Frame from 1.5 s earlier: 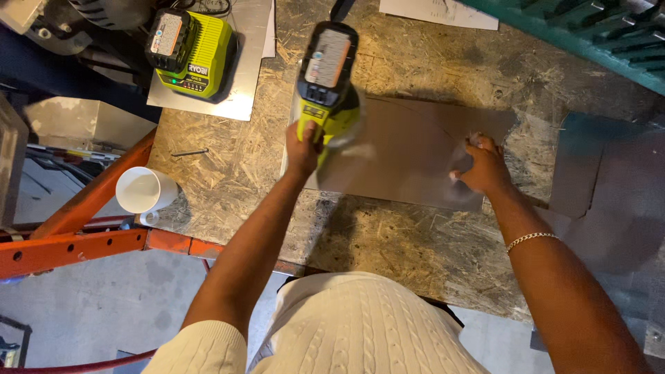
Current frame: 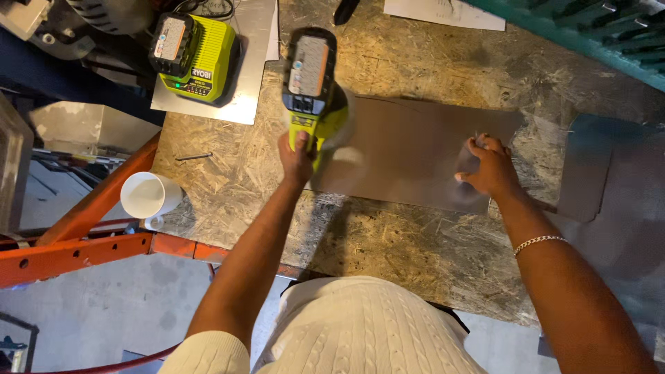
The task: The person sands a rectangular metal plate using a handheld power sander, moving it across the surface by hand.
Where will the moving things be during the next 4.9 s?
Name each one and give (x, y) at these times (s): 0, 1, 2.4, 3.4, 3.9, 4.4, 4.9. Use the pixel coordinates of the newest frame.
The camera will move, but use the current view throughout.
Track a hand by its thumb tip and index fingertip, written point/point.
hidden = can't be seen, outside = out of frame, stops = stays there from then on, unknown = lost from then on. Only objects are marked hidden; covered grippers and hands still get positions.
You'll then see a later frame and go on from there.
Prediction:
yellow-green cordless power sander: (315, 101) (445, 110) (341, 113) (419, 128) (334, 121) (290, 139) (326, 154)
left hand: (303, 130)/(308, 144) (429, 137)/(420, 153) (325, 145)/(327, 155) (398, 160)/(392, 172) (314, 152)/(318, 162) (265, 165)/(277, 174) (304, 185)/(310, 191)
right hand: (460, 180)/(469, 143) (461, 179)/(486, 132) (457, 178)/(477, 140) stops

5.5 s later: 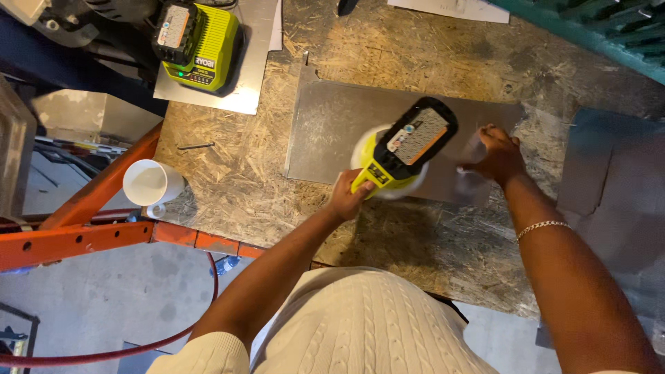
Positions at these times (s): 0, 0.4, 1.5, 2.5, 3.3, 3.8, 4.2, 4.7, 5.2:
yellow-green cordless power sander: (401, 154) (445, 163) (352, 111) (358, 94) (414, 116) (399, 114) (398, 111) (415, 116) (451, 121)
left hand: (377, 183)/(373, 193) (420, 187)/(409, 197) (330, 139)/(333, 152) (347, 126)/(348, 142) (404, 149)/(397, 166) (393, 148)/(389, 165) (393, 145)/(389, 163) (408, 149)/(410, 165) (401, 170)/(394, 145)
right hand: (457, 167)/(478, 131) (477, 163)/(486, 140) (479, 154)/(480, 141) (478, 156)/(482, 143) (478, 153)/(483, 130) (473, 156)/(478, 130) (468, 161)/(479, 132) (455, 147)/(462, 136) (431, 141)/(435, 145)

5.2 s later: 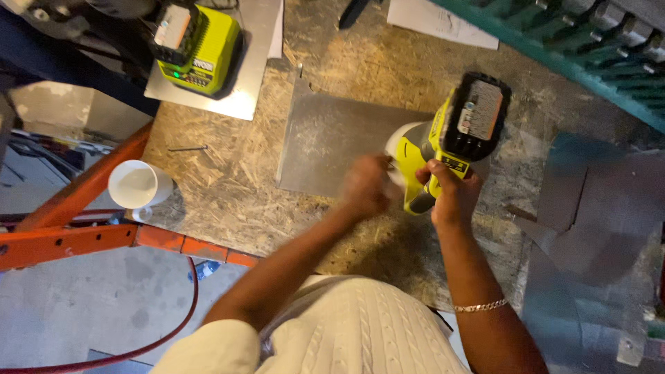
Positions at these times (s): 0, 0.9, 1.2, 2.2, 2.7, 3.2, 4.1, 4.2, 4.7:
yellow-green cordless power sander: (447, 140) (422, 143) (446, 148) (415, 115) (433, 151) (426, 183) (385, 163) (391, 167) (459, 175)
left hand: (395, 184)/(389, 159) (328, 146)/(329, 128) (328, 150)/(329, 127) (334, 143)/(328, 120) stops
right hand: (428, 158)/(431, 162) (401, 181)/(411, 186) (431, 180)/(438, 188) (397, 156)/(405, 158) (415, 193)/(423, 198) (403, 225)/(414, 225) (377, 206)/(385, 211) (382, 213)/(390, 214) (436, 213)/(442, 216)

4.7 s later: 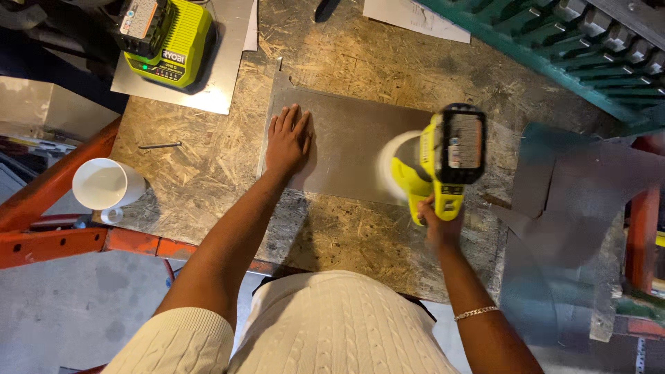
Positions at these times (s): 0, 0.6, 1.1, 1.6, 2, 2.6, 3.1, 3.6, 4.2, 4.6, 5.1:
yellow-green cordless power sander: (439, 163) (468, 184) (466, 166) (467, 132) (482, 119) (462, 106) (486, 106) (440, 113) (404, 112) (428, 167) (414, 123)
left hand: (311, 137)/(309, 113) (312, 135)/(309, 114) (315, 135)/(310, 112) (317, 136)/(311, 113) (317, 135)/(313, 113) (322, 136)/(314, 112) (320, 136)/(312, 111) (320, 136)/(315, 110) (323, 140)/(314, 113) (327, 153)/(316, 120) (323, 148)/(316, 117)
right hand: (418, 202)/(425, 204) (442, 225)/(453, 227) (440, 206)/(451, 208) (446, 168)/(454, 171) (450, 154)/(460, 160) (433, 142)/(445, 143) (459, 146)/(466, 144) (419, 160)/(426, 158) (398, 162)/(404, 151) (417, 211)/(426, 204) (400, 171)/(408, 165)

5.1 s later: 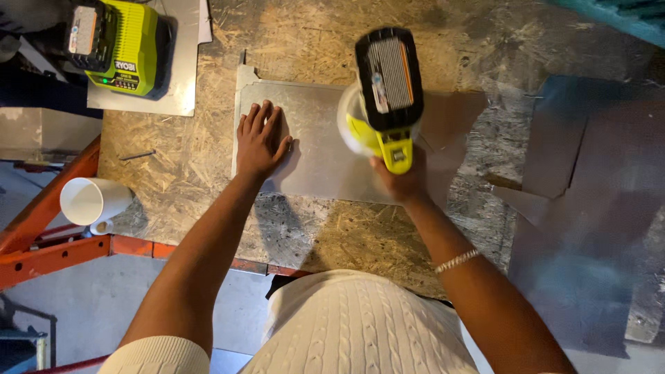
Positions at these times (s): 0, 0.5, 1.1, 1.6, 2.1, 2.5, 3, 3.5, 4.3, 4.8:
yellow-green cordless power sander: (382, 102) (360, 98) (430, 163) (433, 173) (384, 154) (344, 164) (415, 164) (442, 112) (338, 91) (398, 119)
right hand: (372, 160)/(380, 152) (363, 158)/(368, 146) (420, 217)/(430, 215) (421, 229)/(431, 228) (375, 214)/(390, 218) (351, 217)/(359, 209) (408, 217)/(417, 216) (418, 165)/(429, 168) (343, 151)/(348, 143) (396, 172)/(403, 170)

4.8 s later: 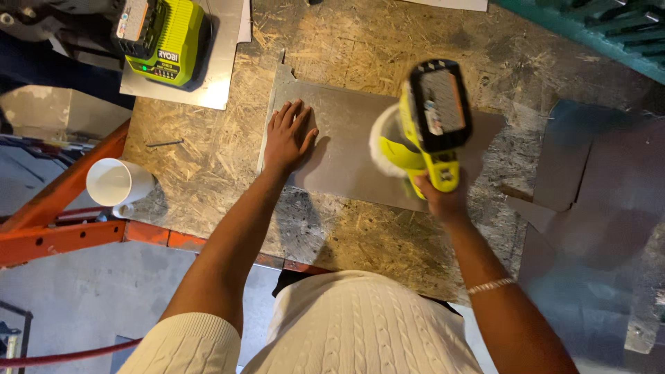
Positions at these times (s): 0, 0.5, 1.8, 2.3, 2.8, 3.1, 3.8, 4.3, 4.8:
yellow-green cordless power sander: (424, 125) (476, 131) (338, 101) (311, 93) (293, 60) (330, 82) (460, 121) (481, 123) (397, 121)
left hand: (318, 130)/(311, 108) (316, 135)/(310, 109) (300, 178)/(283, 154) (302, 178)/(284, 156) (300, 176)/(284, 162) (301, 179)/(286, 163) stops
right hand: (418, 175)/(425, 173) (446, 179)/(458, 183) (339, 154)/(347, 154) (314, 148)/(321, 150) (299, 116)/(305, 118) (332, 135)/(340, 138) (438, 167)/(445, 170) (445, 168)/(456, 170) (377, 172)/(385, 174)

